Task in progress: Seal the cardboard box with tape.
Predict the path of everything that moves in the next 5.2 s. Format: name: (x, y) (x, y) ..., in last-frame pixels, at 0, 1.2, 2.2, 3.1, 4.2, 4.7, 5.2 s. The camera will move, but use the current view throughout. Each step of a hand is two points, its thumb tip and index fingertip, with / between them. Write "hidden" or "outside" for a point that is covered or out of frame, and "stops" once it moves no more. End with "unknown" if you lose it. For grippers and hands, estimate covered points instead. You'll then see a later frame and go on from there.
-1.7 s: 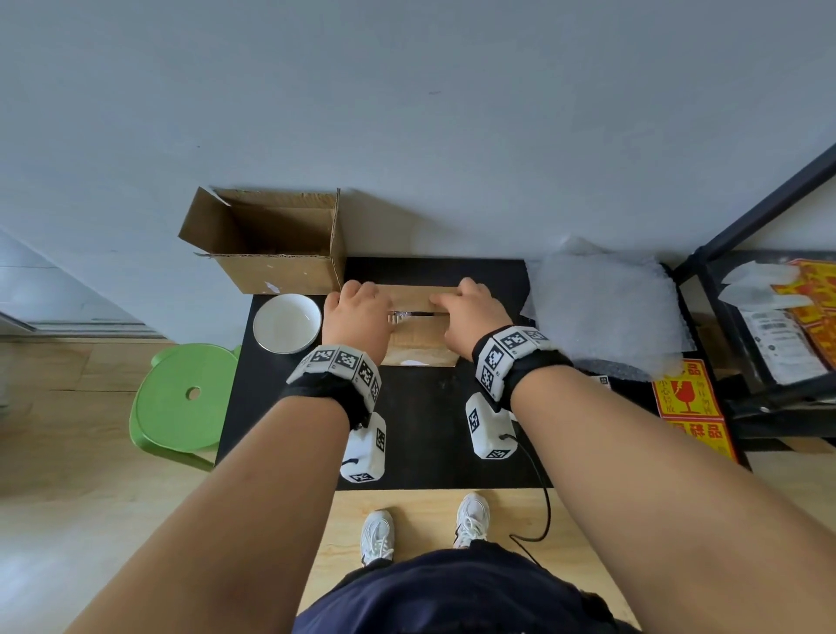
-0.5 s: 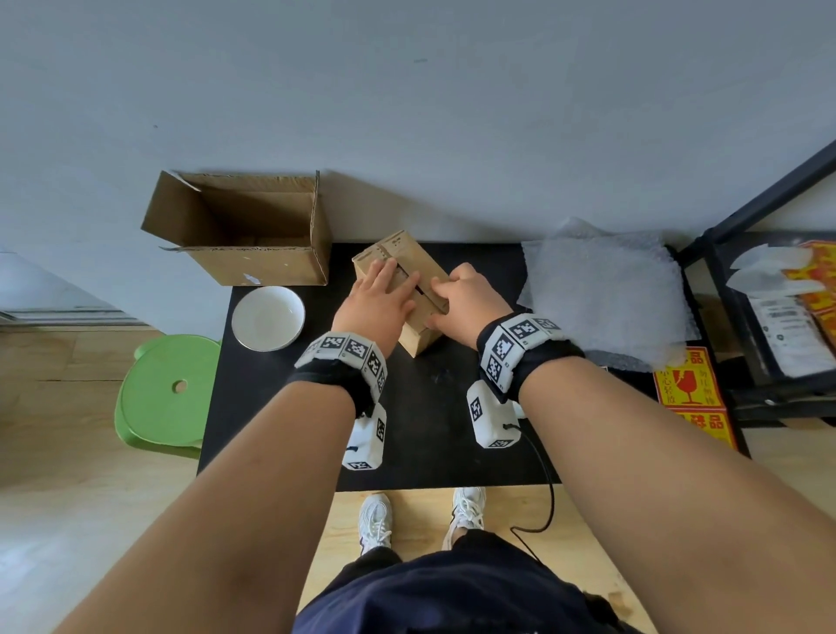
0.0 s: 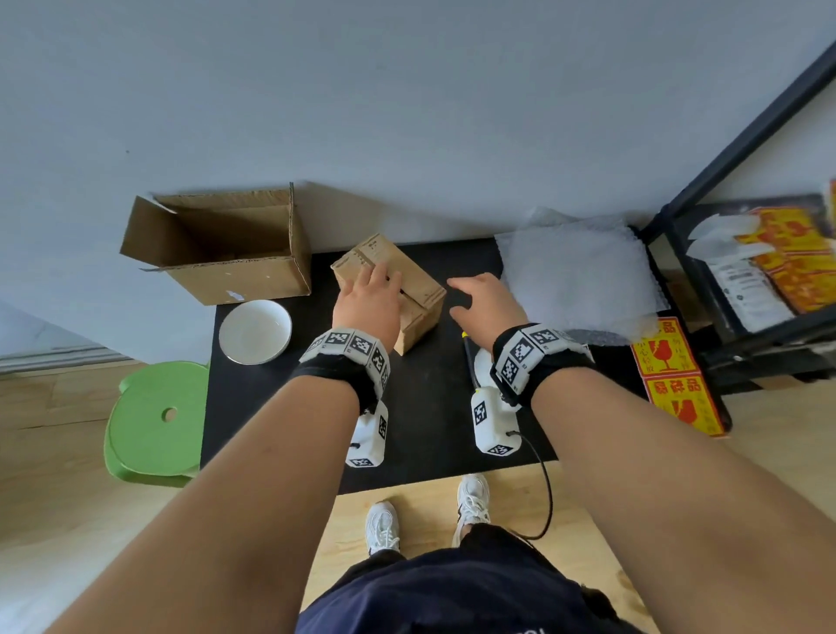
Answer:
small cardboard box: (396, 290) (403, 290) (401, 293) (401, 293) (401, 293) (425, 306) (395, 291)
roll of clear tape: hidden (511, 364) (518, 328) (502, 322) (548, 356) (512, 321) (448, 270)
left hand: (389, 305)/(398, 272) (440, 319)/(453, 280) (498, 308)/(498, 280) (466, 291)/(469, 292) (491, 292)/(489, 293) (414, 286)/(418, 264) (343, 284)/(366, 261)
right hand: (455, 304)/(449, 277) (518, 380)/(511, 390) (532, 332)/(523, 332) (511, 326)/(503, 312) (535, 322)/(531, 319) (503, 272)/(503, 293) (448, 219)/(447, 241)

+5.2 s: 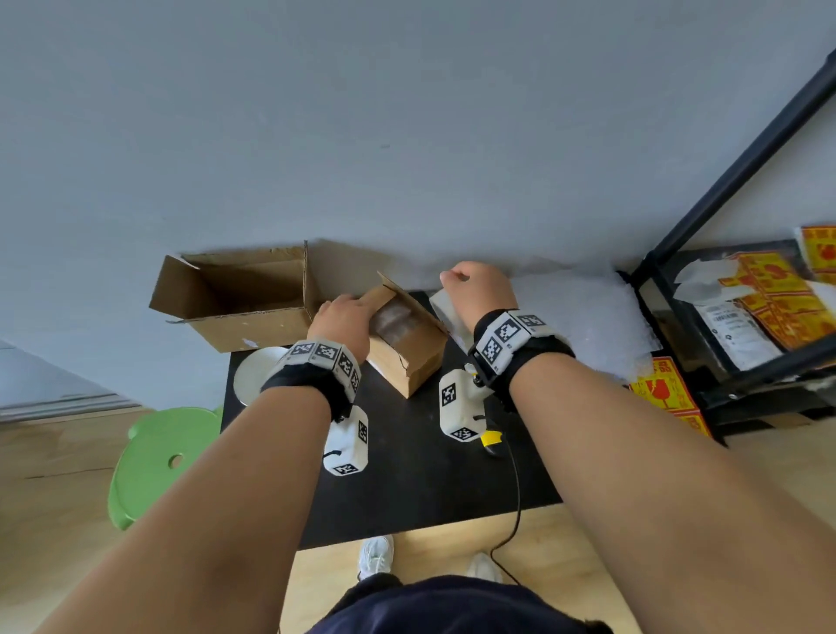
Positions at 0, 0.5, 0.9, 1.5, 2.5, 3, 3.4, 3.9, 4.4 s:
roll of clear tape: (451, 318) (433, 325) (440, 330) (438, 352) (435, 332) (432, 351) (422, 340) (422, 336) (425, 327)
left hand: (353, 332)/(374, 310) (360, 319)/(378, 290) (387, 320)/(384, 292) (371, 318)/(388, 310) (378, 279)/(373, 289) (373, 297)/(368, 312) (375, 305)/(372, 324) (387, 316)/(372, 340) (374, 314)/(395, 306)
right hand: (449, 272)/(449, 291) (433, 287)/(439, 306) (437, 288)/(443, 304) (433, 306)/(436, 328) (430, 295)/(436, 310) (414, 312)/(433, 327) (403, 300)/(421, 315) (407, 301)/(422, 312) (425, 282)/(422, 302)

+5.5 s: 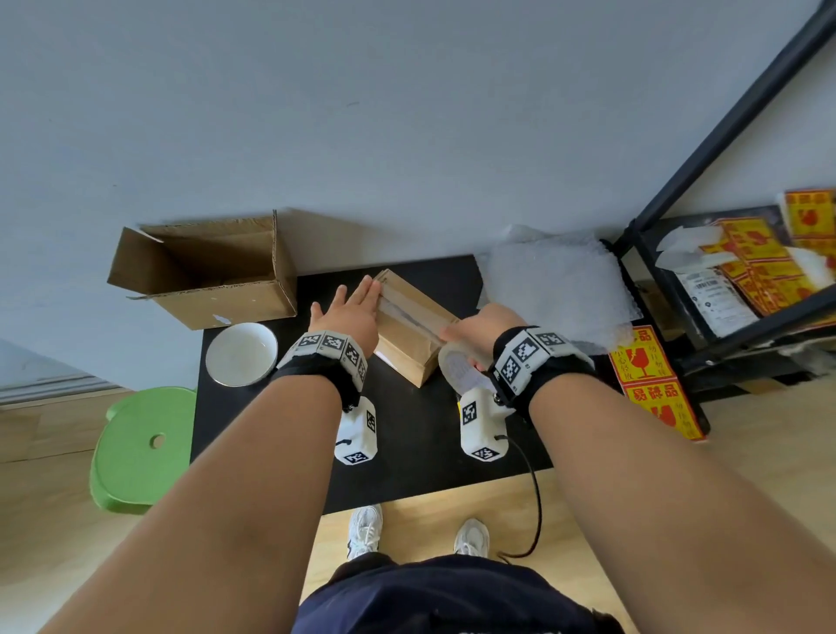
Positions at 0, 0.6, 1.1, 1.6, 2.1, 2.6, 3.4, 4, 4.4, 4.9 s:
small cardboard box: (408, 325) (412, 326) (410, 322) (393, 330) (365, 342) (362, 343) (352, 348) (354, 347) (361, 350) (370, 354)
roll of clear tape: (462, 366) (470, 382) (462, 373) (458, 360) (433, 330) (425, 327) (436, 311) stops
yellow and black utility knife: (468, 402) (468, 402) (468, 402) (468, 402) (468, 402) (468, 402) (468, 402) (469, 381) (491, 318) (460, 339)
left hand: (359, 326)/(376, 279) (361, 324)/(377, 279) (415, 334)/(416, 298) (410, 343)/(401, 309) (384, 325)/(379, 296) (391, 327)/(375, 296) (416, 338)/(417, 317) (424, 333)/(416, 330) (416, 329)/(414, 310) (407, 345)/(404, 313)
right hand: (443, 337)/(466, 346) (459, 349)/(481, 357) (461, 349)/(473, 357) (443, 335)/(467, 348) (406, 324)/(436, 324) (426, 316)/(429, 317) (483, 318)/(475, 300) (458, 392)/(480, 363) (491, 330)/(487, 330) (455, 350)/(439, 309)

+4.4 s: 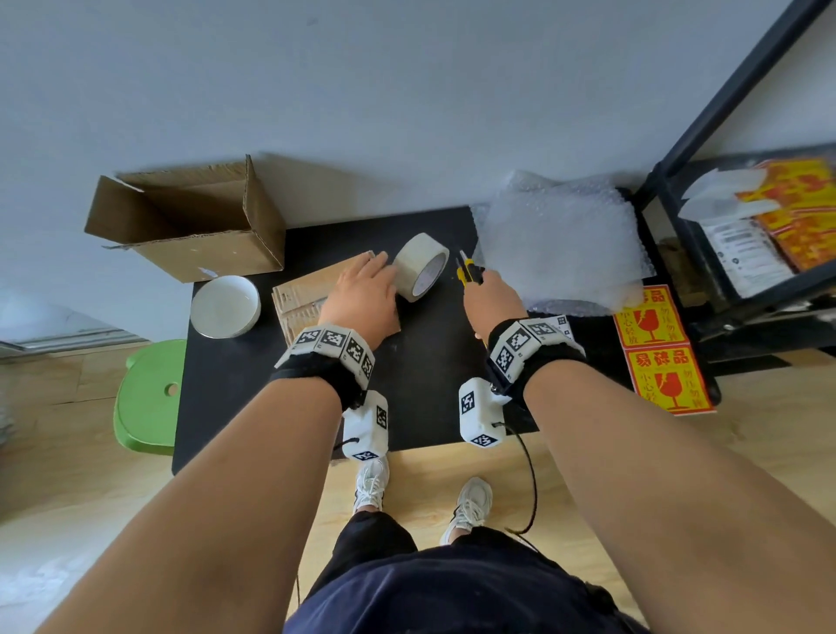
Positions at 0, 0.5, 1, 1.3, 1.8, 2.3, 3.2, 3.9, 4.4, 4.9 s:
roll of clear tape: (419, 267) (419, 267) (419, 267) (419, 267) (419, 267) (419, 267) (401, 270) (406, 268) (434, 255) (444, 249)
yellow and black utility knife: (469, 272) (428, 293) (417, 293) (415, 296) (455, 305) (457, 325) (462, 343) stops
left hand: (391, 283)/(392, 264) (381, 300)/(382, 266) (379, 303)/(379, 262) (380, 300)/(380, 262) (379, 293)/(379, 263) (375, 286)/(380, 271) (373, 272)/(361, 245) (391, 282)/(367, 250) (388, 284)/(366, 252) (392, 258)/(370, 246)
right hand: (474, 286)/(473, 287) (430, 305)/(416, 263) (428, 307)/(411, 261) (428, 312)/(413, 260) (461, 314)/(463, 312) (464, 349)/(470, 323) (414, 257)/(378, 236) (418, 272)/(409, 265) (450, 264)/(435, 256) (454, 262)/(460, 264)

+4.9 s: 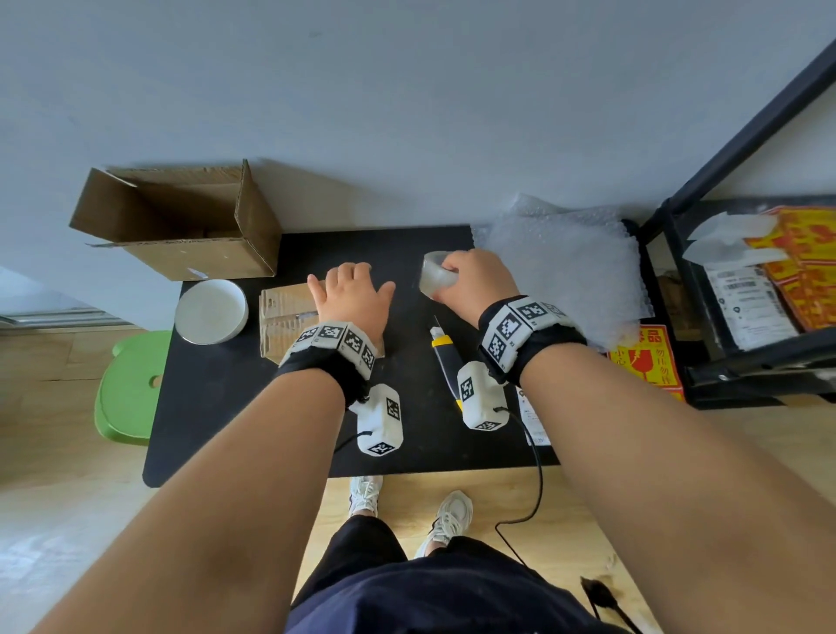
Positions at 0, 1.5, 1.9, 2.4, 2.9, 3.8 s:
small cardboard box: (313, 322) (313, 319) (313, 319) (326, 319) (336, 320) (360, 325)
roll of clear tape: (439, 275) (469, 334) (459, 356) (408, 338) (416, 341) (426, 353)
left hand: (385, 278)/(364, 263) (434, 292)/(435, 296) (418, 292)/(417, 297) (352, 343)/(351, 276) (374, 333)/(347, 283) (394, 286)/(392, 299)
right hand: (448, 290)/(453, 293) (448, 311)/(464, 317) (446, 306)/(469, 332) (424, 313)/(440, 329) (433, 294)/(454, 321) (425, 300)/(449, 333)

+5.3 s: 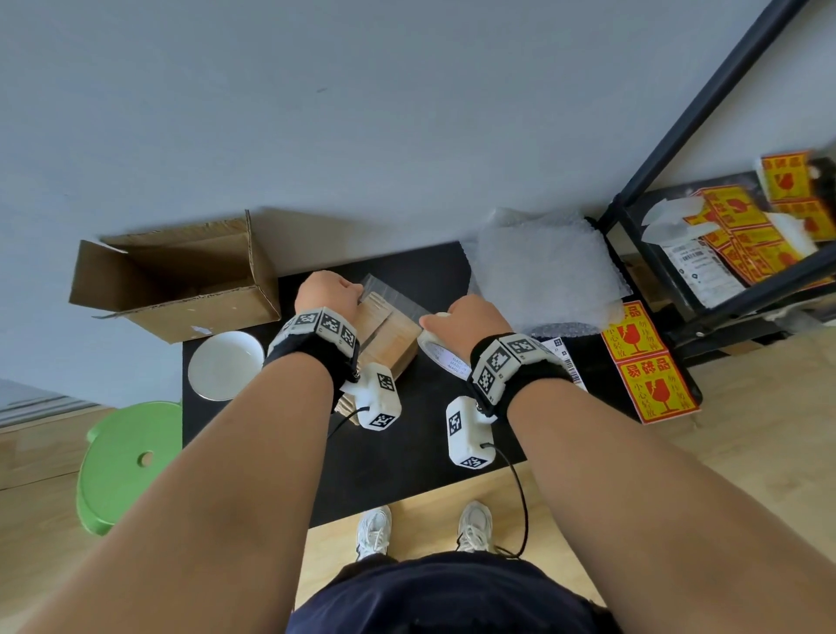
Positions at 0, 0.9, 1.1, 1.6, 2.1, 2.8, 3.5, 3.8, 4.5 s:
small cardboard box: (381, 340) (387, 348) (390, 346) (388, 350) (377, 355) stops
roll of clear tape: (444, 352) (442, 354) (445, 355) (438, 339) (417, 313) (438, 309) stops
yellow and black utility knife: (480, 382) (480, 382) (480, 382) (480, 382) (480, 382) (480, 382) (475, 367) (488, 343) (441, 324)
left hand: (358, 283)/(359, 298) (382, 295)/(378, 311) (383, 297)/(377, 316) (376, 298)/(364, 327) (360, 304)/(352, 337) (396, 330)/(402, 328) (394, 325)/(402, 323) (396, 330)/(407, 318) (392, 336)/(403, 315)
right hand: (431, 321)/(455, 335) (424, 322)/(450, 340) (440, 326)/(455, 347) (437, 325)/(448, 337) (406, 304)/(425, 315) (475, 321)/(472, 307) (480, 385)/(476, 353) (492, 349)/(492, 353) (441, 336)/(436, 297)

